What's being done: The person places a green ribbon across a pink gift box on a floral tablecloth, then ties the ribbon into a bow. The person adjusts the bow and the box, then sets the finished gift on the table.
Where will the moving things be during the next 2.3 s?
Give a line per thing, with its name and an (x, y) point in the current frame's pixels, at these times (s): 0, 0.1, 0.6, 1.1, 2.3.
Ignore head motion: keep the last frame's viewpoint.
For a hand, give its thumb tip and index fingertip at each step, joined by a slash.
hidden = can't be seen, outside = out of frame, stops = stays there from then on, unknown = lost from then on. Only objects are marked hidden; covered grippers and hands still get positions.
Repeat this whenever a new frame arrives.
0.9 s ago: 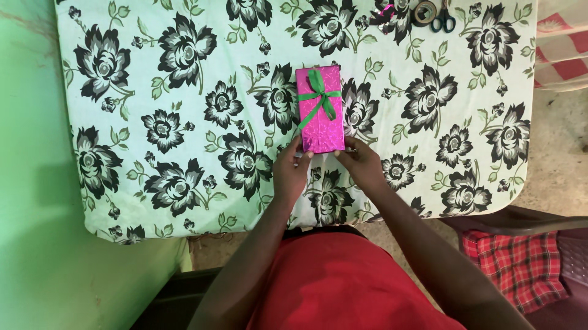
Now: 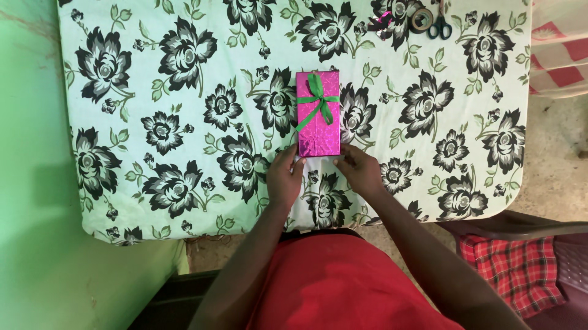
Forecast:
left hand: (304, 160)/(297, 142) (305, 161)/(296, 142) (291, 163)/(291, 149) stops

